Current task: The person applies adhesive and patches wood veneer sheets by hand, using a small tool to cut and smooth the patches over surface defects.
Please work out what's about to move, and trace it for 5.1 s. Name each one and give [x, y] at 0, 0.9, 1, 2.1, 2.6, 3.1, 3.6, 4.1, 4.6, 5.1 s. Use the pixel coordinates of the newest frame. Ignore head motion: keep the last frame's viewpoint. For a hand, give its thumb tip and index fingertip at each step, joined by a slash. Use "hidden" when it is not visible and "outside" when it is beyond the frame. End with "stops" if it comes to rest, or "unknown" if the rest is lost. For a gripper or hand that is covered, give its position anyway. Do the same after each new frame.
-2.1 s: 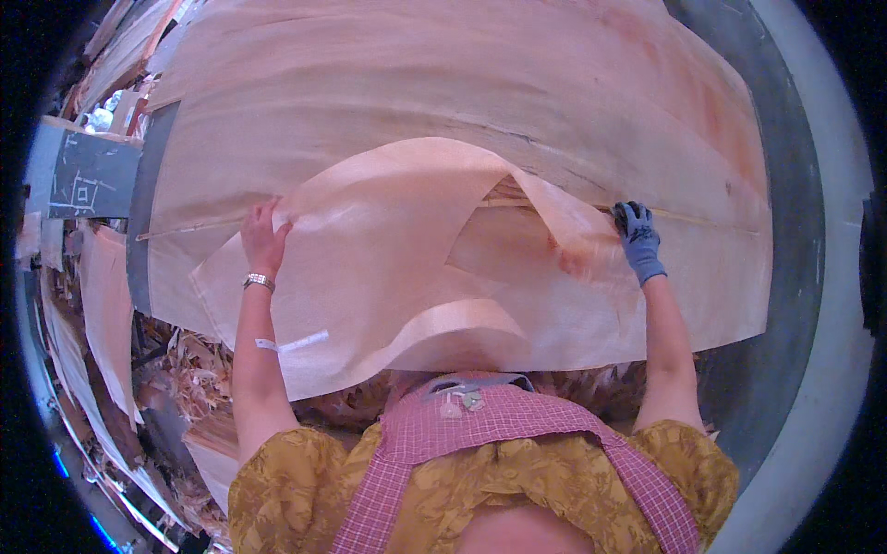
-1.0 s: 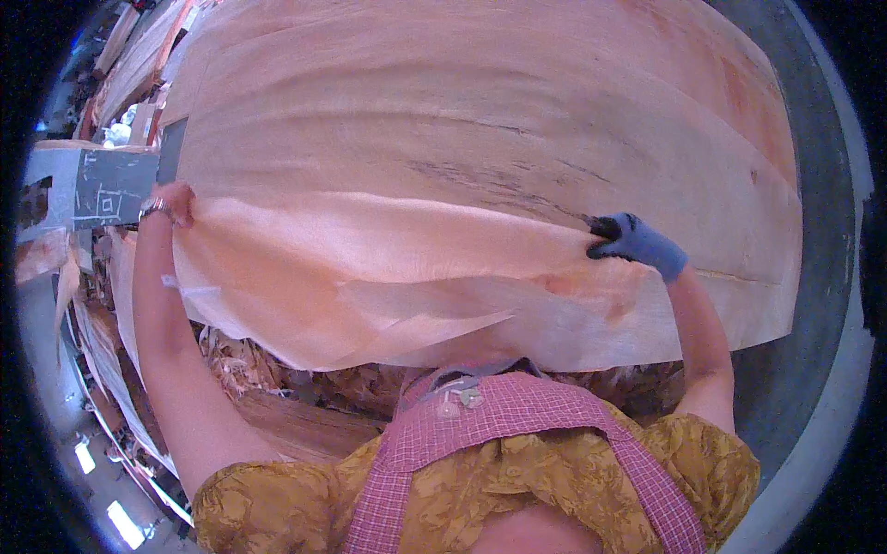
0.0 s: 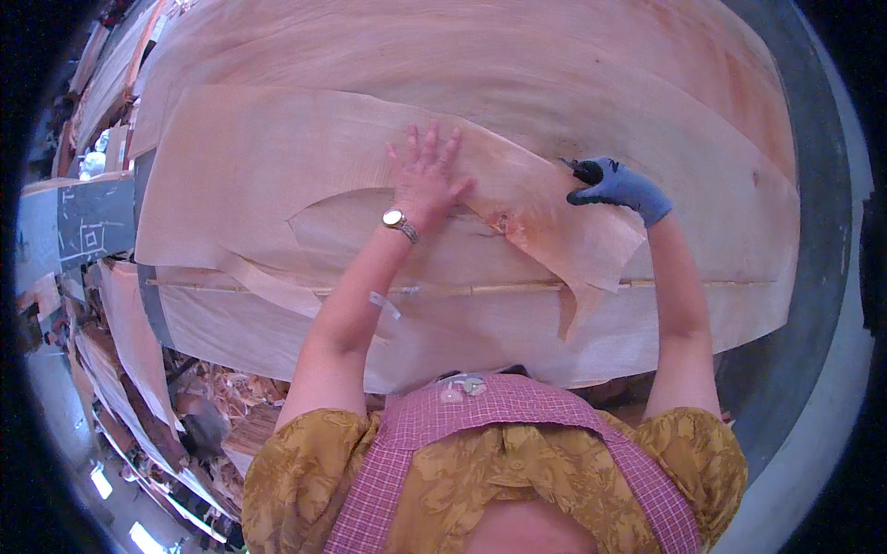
torn veneer offcut sheet: [333, 166] [342, 150] [341, 149] [297, 189] [297, 189] [297, 189] [297, 189] [297, 189] [297, 189] [289, 185]
small black knife: [581, 169] [568, 146] [565, 143] [439, 152] [531, 253] [561, 194] [531, 168] [589, 243] [597, 276] [552, 220]
left hand: [469, 180]/[457, 131] [476, 178]/[467, 133] [478, 177]/[468, 132] [421, 147]/[410, 120] [449, 155]/[407, 120] [455, 157]/[409, 117] [459, 162]/[410, 113] [559, 223]/[561, 197] [556, 221]/[559, 194] [415, 147]/[421, 129]
right hand: [573, 197]/[578, 182] [555, 175]/[559, 152] [552, 173]/[557, 151] [450, 171]/[453, 155] [545, 265]/[546, 256] [571, 208]/[570, 197] [543, 177]/[541, 166] [591, 254]/[597, 243] [595, 289]/[600, 279] [555, 239]/[560, 232]

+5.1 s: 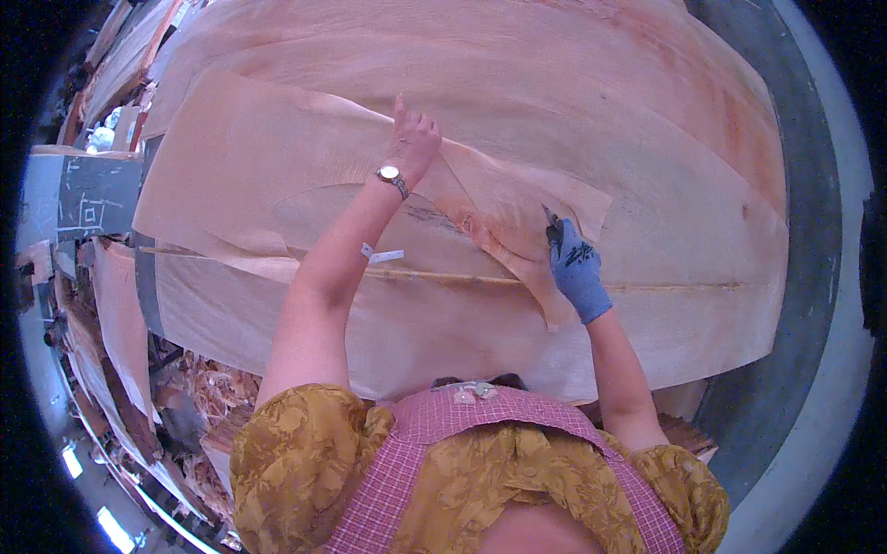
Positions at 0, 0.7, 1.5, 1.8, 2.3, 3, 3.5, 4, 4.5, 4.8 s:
torn veneer offcut sheet: [298, 159] [229, 197] [239, 202] stops
small black knife: [552, 220] [549, 213] [472, 257] [507, 306] [534, 163] [467, 169] [543, 213] [556, 243] [602, 172] [629, 182]
white tape strip: [383, 255] [383, 255] [383, 255] [433, 300] [500, 158] stops
left hand: [422, 142]/[430, 126] [325, 300]/[326, 277] [476, 176]/[465, 177] [483, 189]/[478, 182] [499, 191]/[496, 159] [458, 209]/[449, 179] [478, 221]/[477, 193] [516, 288]/[516, 253] [520, 288]/[515, 252] [478, 247]/[466, 215]
right hand: [555, 238]/[559, 232] [553, 227]/[558, 223] [454, 295]/[445, 282] [493, 318]/[489, 307] [517, 171]/[512, 176] [469, 186]/[481, 160] [526, 232]/[522, 238] [555, 248]/[564, 246] [585, 193]/[601, 176] [610, 190]/[613, 178]

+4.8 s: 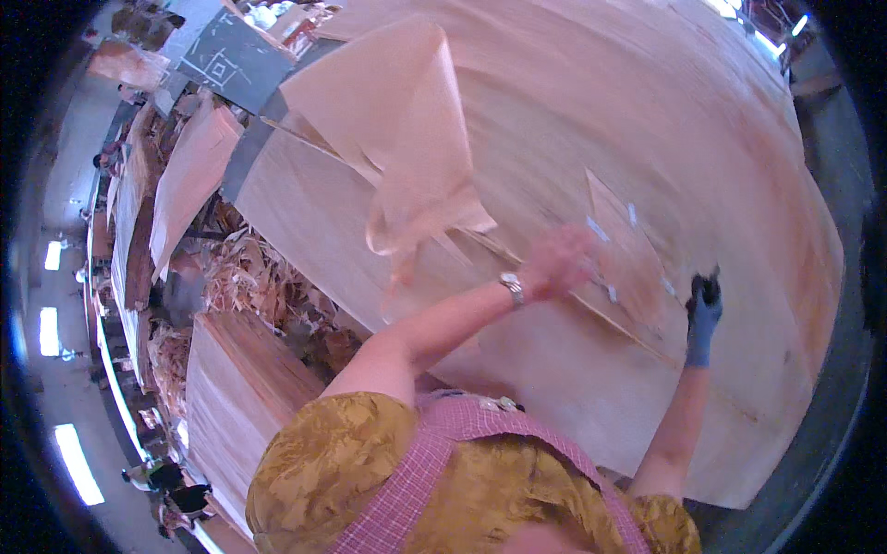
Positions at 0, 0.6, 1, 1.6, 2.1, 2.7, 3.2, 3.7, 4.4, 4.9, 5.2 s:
torn veneer offcut sheet: [402, 138] [366, 95] [401, 126] [377, 445] [286, 316] hidden hidden hidden hidden hidden hidden
large veneer sheet: [554, 222] [554, 222] [554, 222] [554, 222] [554, 222] [348, 108] [394, 129] [293, 167] [304, 246] [255, 217] [243, 219]
small black knife: [712, 281] [457, 141] [505, 269] [325, 308] [274, 319] [285, 147] [258, 175] hidden hidden [236, 202] [216, 221]
long bamboo stick: [575, 299] [575, 299] [575, 299] [575, 299] [575, 299] [575, 299] [315, 160] [316, 202] [265, 199] [243, 198] hidden
left hand: [587, 273]/[590, 243] [406, 117]/[402, 103] [290, 163]/[290, 151] [294, 147]/[305, 135] [269, 158]/[275, 160] [357, 38]/[360, 41] [414, 34]/[412, 33] [270, 203]/[275, 202] [241, 280]/[248, 282] [219, 227]/[227, 233] [247, 189]/[255, 193]
right hand: [697, 281]/[701, 273] [441, 153]/[460, 135] [465, 249]/[525, 241] [305, 434]/[321, 441] [275, 308]/[280, 314] [279, 143]/[282, 155] [265, 167]/[266, 167] [270, 180]/[276, 186] [232, 179]/[232, 189] [237, 194]/[245, 197] [219, 214]/[223, 214]

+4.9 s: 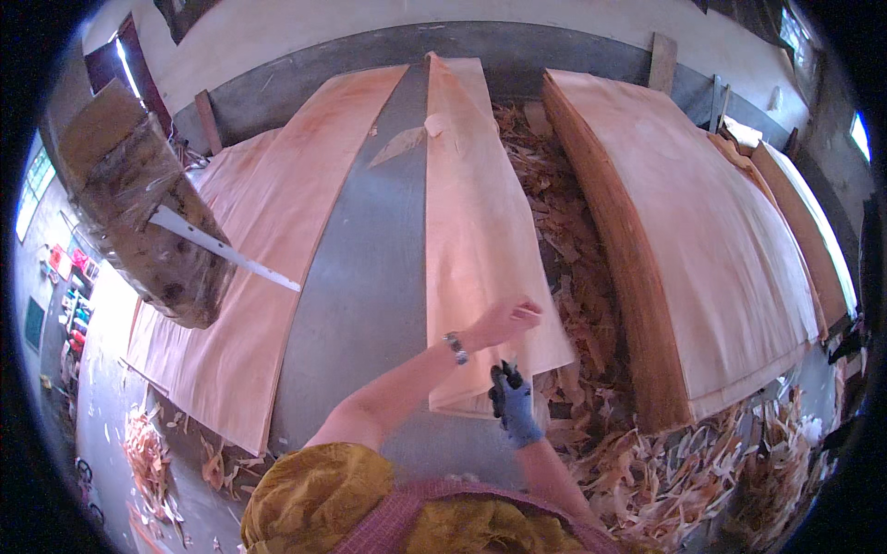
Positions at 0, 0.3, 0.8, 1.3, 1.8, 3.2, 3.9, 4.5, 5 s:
large veneer sheet: [478, 235] [488, 238] [584, 246] [651, 249] [706, 243] [697, 258] [695, 290] [698, 303] [697, 310]
small black knife: [509, 371] [549, 375] [687, 383] [781, 362] [816, 323] [792, 333] [787, 340] [785, 346] [785, 347]
left hand: [537, 322]/[536, 318] [477, 325]/[476, 321] [546, 380]/[541, 386] [568, 414]/[582, 412] [675, 349]/[676, 351] [705, 372]/[704, 372] [706, 375]/[703, 380] [684, 389]/[678, 395] [693, 383]/[691, 390]
right hand: [497, 370]/[495, 366] [536, 371]/[534, 378] [684, 383]/[681, 394] [780, 366]/[778, 360] [813, 323]/[813, 330] [789, 334]/[787, 333] [785, 341]/[785, 335] [784, 346]/[783, 341] [782, 347]/[781, 343]

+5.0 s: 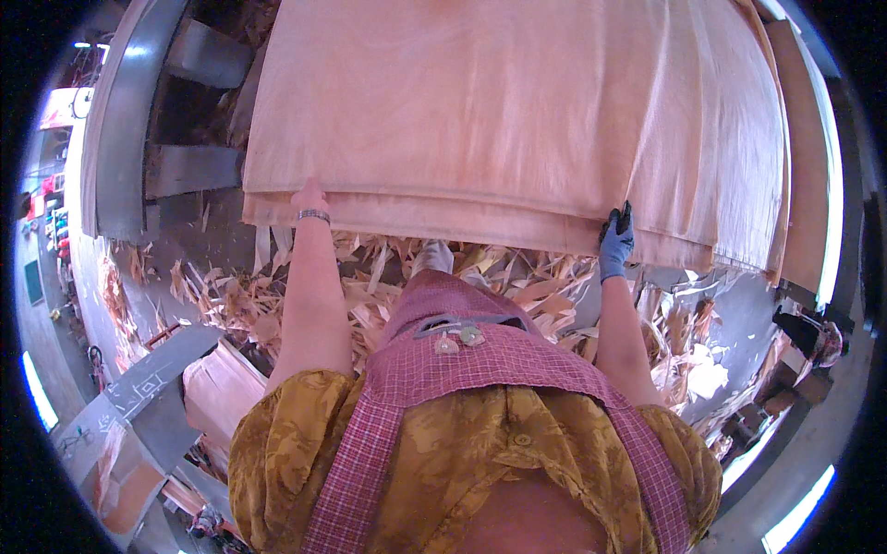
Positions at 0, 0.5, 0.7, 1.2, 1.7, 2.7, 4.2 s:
large veneer sheet: [478, 76] [487, 19] [494, 12] [515, 7] outside stops
small black knife: [625, 216] [628, 239] [636, 256] hidden hidden hidden hidden
long bamboo stick: hidden hidden [669, 86] [727, 126] [771, 170] [479, 208] [528, 160]
left hand: [310, 174]/[315, 183] [318, 176]/[300, 187] [413, 179]/[396, 155] [421, 178]/[402, 153] [419, 171]/[401, 152] [472, 279]/[476, 271] [535, 346]/[532, 351]
right hand: [614, 212]/[623, 205] [615, 232]/[626, 231] [623, 247]/[623, 247] [696, 285]/[702, 285] [713, 336]/[718, 335] [497, 358]/[502, 359] [525, 369]/[530, 364]

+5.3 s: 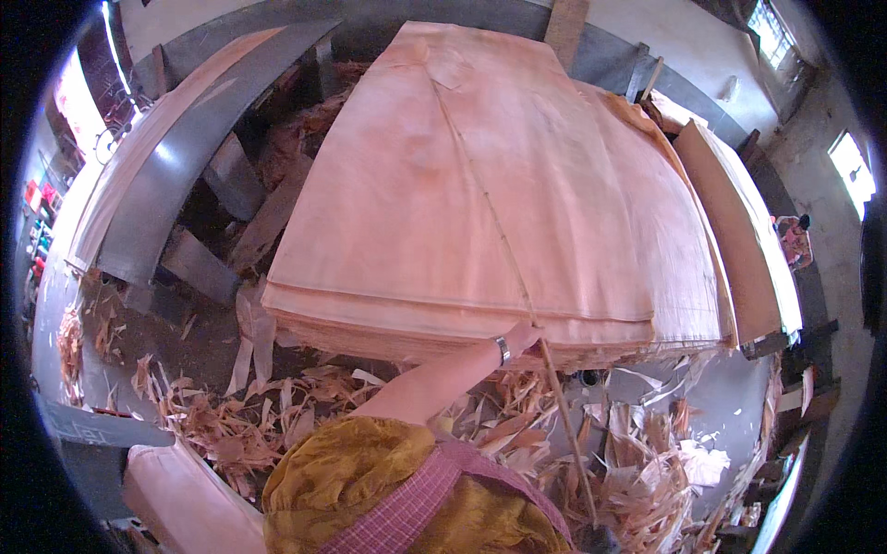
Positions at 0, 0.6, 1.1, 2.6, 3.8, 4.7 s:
long bamboo stick: [520, 277] [574, 267] [536, 249] [451, 227] [154, 184] [78, 234]
small veneer scrap: [443, 66] [443, 66] [443, 66] [313, 43] hidden hidden
left hand: [547, 330]/[546, 338] [633, 358]/[634, 366] [546, 242]/[550, 250] [471, 234]/[475, 243] [124, 356]/[128, 360] [75, 280]/[76, 290]
right hand: [591, 530]/[597, 523] [690, 543]/[700, 540] [672, 497]/[684, 494] [581, 455]/[590, 453] [183, 271]/[185, 279] [91, 256]/[101, 239]

